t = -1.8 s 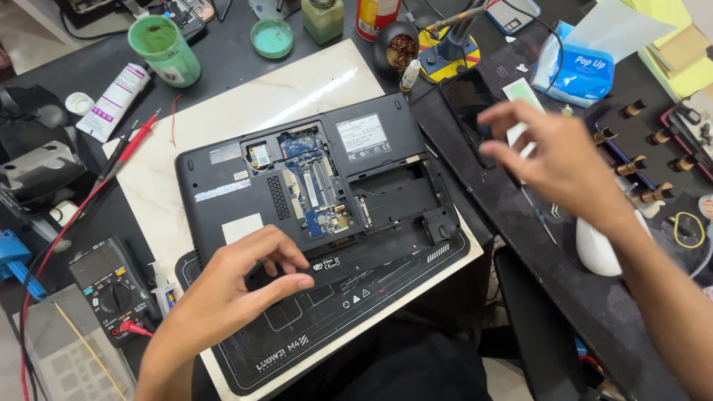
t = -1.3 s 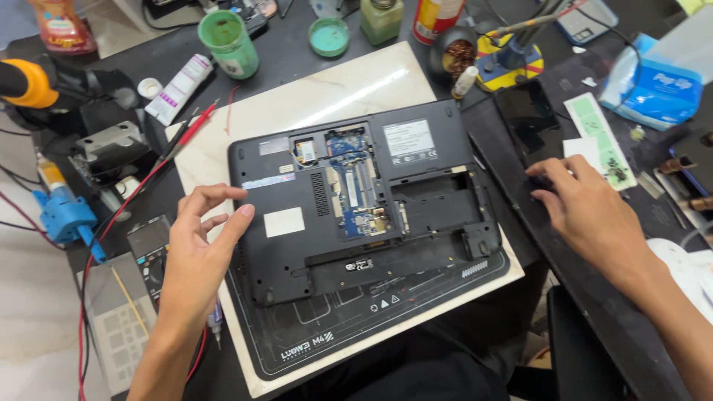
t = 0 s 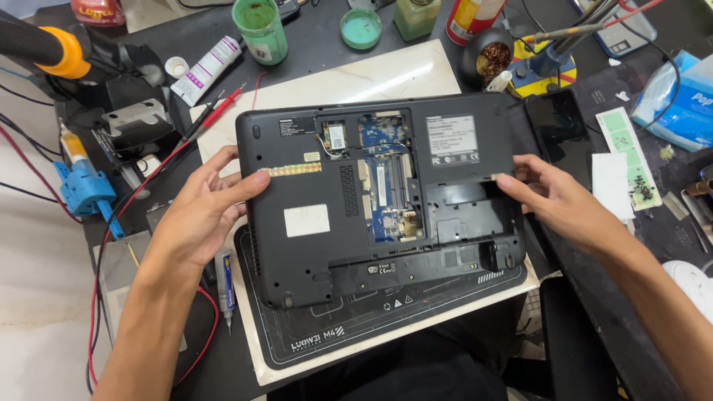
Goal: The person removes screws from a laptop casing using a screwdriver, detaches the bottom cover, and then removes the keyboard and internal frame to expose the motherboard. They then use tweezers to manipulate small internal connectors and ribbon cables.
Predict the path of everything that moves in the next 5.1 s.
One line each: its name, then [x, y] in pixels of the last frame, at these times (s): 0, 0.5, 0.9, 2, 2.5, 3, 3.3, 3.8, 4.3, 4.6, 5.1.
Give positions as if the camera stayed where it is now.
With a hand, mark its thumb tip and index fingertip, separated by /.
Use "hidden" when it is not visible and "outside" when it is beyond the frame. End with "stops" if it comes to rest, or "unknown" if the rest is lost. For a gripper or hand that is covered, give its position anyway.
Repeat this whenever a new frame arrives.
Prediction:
black Toshiba laptop: [379, 198] [385, 139] [377, 94] [359, 94] [356, 93] [327, 187] [347, 209] [351, 223] [357, 223] [344, 201] [347, 151]
left hand: [263, 176]/[266, 150] [229, 184]/[200, 118] [214, 143]/[164, 83] [357, 114]/[340, 31] [334, 103]/[342, 51] [335, 211]/[356, 185] [358, 278]/[361, 257] [369, 301]/[369, 290] [368, 316]/[372, 308] [364, 323]/[364, 312] [357, 288]/[354, 273]
right hand: [505, 183]/[500, 172] [537, 156]/[537, 117] [511, 117]/[528, 60] [498, 128]/[511, 70] [526, 36]/outside [419, 172]/[406, 125] [426, 220]/[405, 178] [420, 208]/[406, 170] [413, 146]/[407, 118] [418, 85]/[422, 65] [424, 44]/[423, 37]

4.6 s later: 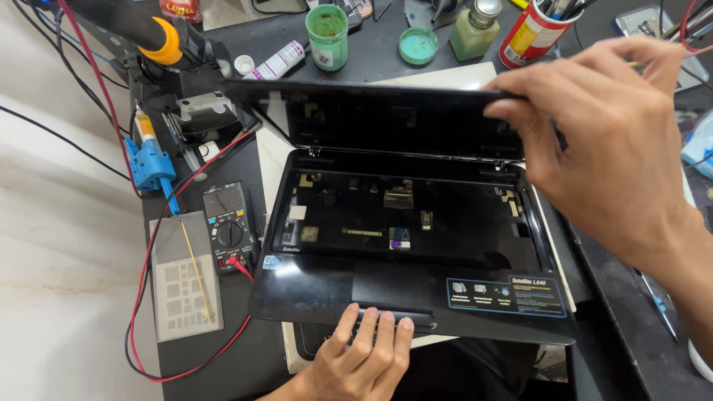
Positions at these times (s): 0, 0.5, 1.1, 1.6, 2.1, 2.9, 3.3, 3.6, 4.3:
black Toshiba laptop: [407, 212] [413, 166] [408, 175] [407, 156] [413, 150] stops
left hand: [403, 333]/[405, 323] [397, 299]/[396, 283] [437, 288]/[487, 266] [423, 283]/[487, 264] [475, 268]/[482, 226] [500, 149]/[491, 132] [499, 146]/[494, 125] [500, 147]/[493, 127] [494, 145]/[492, 117]
right hand: [503, 114]/[511, 96] [510, 77]/[509, 71] [500, 81]/[493, 72] unknown

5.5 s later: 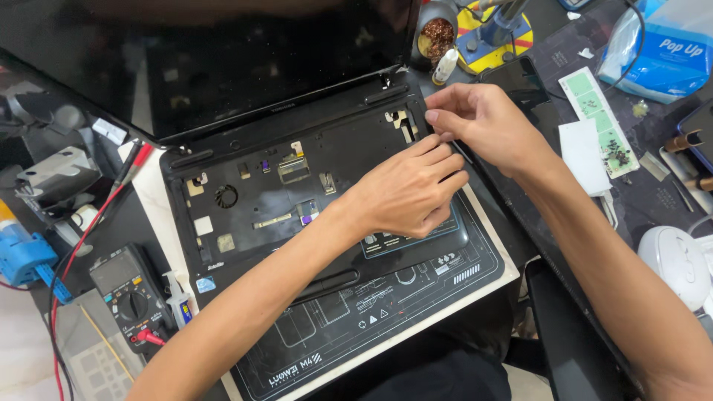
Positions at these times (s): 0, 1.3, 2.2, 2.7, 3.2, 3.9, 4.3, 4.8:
black Toshiba laptop: [292, 156] [292, 156] [294, 158] [312, 159] [299, 184] [291, 187] [300, 177] [298, 192]
left hand: [442, 204]/[446, 186] [443, 194]/[448, 180] [440, 192]/[448, 178] [448, 221]/[469, 196] [442, 285]/[474, 260] [441, 285]/[467, 270] [404, 319]/[415, 260] [271, 339]/[283, 313]
right hand: [429, 119]/[424, 111] [440, 118]/[435, 120] [440, 119]/[431, 116] [412, 70]/[428, 17] [392, 36]/[391, 31] [426, 79]/[425, 49] [425, 86]/[426, 31] [441, 98]/outside

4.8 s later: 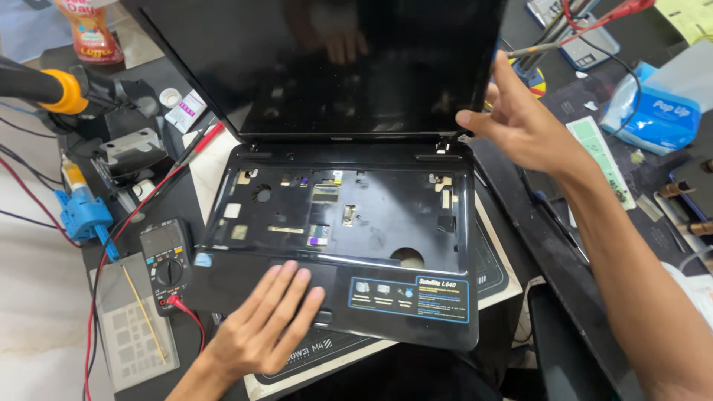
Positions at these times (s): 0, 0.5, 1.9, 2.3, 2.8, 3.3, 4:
black Toshiba laptop: [340, 178] [336, 169] [336, 188] [347, 214] [343, 190] [325, 167] [324, 158]
left hand: [299, 306]/[313, 282] [238, 219]/[216, 198] [250, 229]/[243, 180] [275, 250]/[276, 195] [292, 199]/[306, 153] [300, 119]/[312, 87] [316, 97]/[325, 73]
right hand: [463, 116]/[467, 42] [450, 115]/[434, 55] [449, 172]/[429, 148] [471, 224]/[455, 199] [461, 226]/[470, 232] [460, 216]/[458, 214] [569, 217]/[577, 184]

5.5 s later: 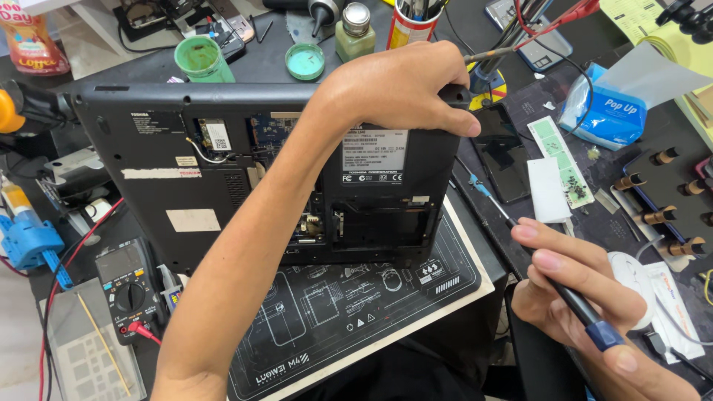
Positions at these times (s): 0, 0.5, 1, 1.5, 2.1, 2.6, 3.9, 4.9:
blue-capped precision screwdriver: [546, 267] [516, 265] [498, 257] [506, 263] [511, 257] [516, 261] [667, 169] [579, 135]
left hand: [471, 130]/[451, 78] [467, 134]/[453, 83] [460, 132]/[447, 86] [470, 140]/[456, 95] [470, 127]/[472, 82] [450, 140]/[488, 107] [457, 155]/[451, 146] [476, 184]/[475, 121]
right hand: [529, 261]/[553, 242] [494, 279]/[548, 270] [519, 342]/[493, 277] [497, 332]/[523, 328] [484, 308]/[548, 325] [501, 307]/[539, 288] [702, 188]/[696, 172] [577, 102]/[628, 69]

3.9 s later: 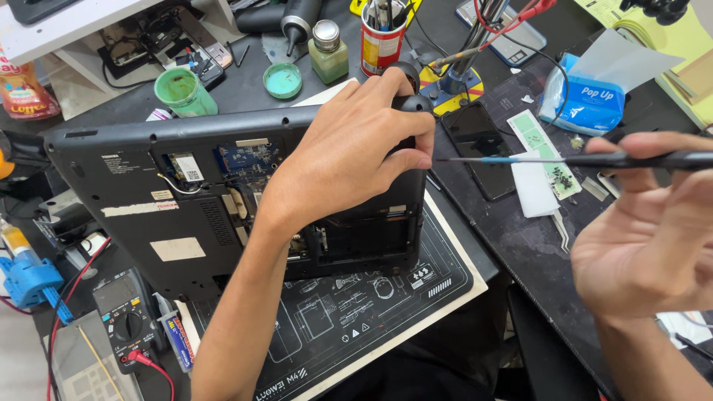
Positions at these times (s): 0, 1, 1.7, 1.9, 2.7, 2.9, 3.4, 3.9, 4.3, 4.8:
black Toshiba laptop: [251, 198] [251, 201] [261, 197] [254, 201] [288, 190] [283, 194] [274, 199] [270, 195] [267, 197] [270, 201]
blue-capped precision screwdriver: [602, 160] [505, 137] [512, 230] [498, 234] stops
left hand: [424, 160]/[417, 153] [443, 187]/[434, 127] [284, 162]/[276, 100] [241, 157]/[232, 101] [265, 147]/[257, 111] [260, 142]/[255, 108] [247, 150]/[250, 110] [259, 156]/[274, 104] [261, 145]/[275, 104] [272, 151]/[275, 105]
right hand: [657, 172]/[651, 157] [531, 99]/[576, 64] [473, 204]/[473, 185] [474, 201]/[470, 190] [444, 160]/[421, 147] [446, 158]/[420, 148] [457, 97]/[417, 115] [453, 99]/[433, 110] [444, 99]/[413, 99] [438, 94]/[404, 94]

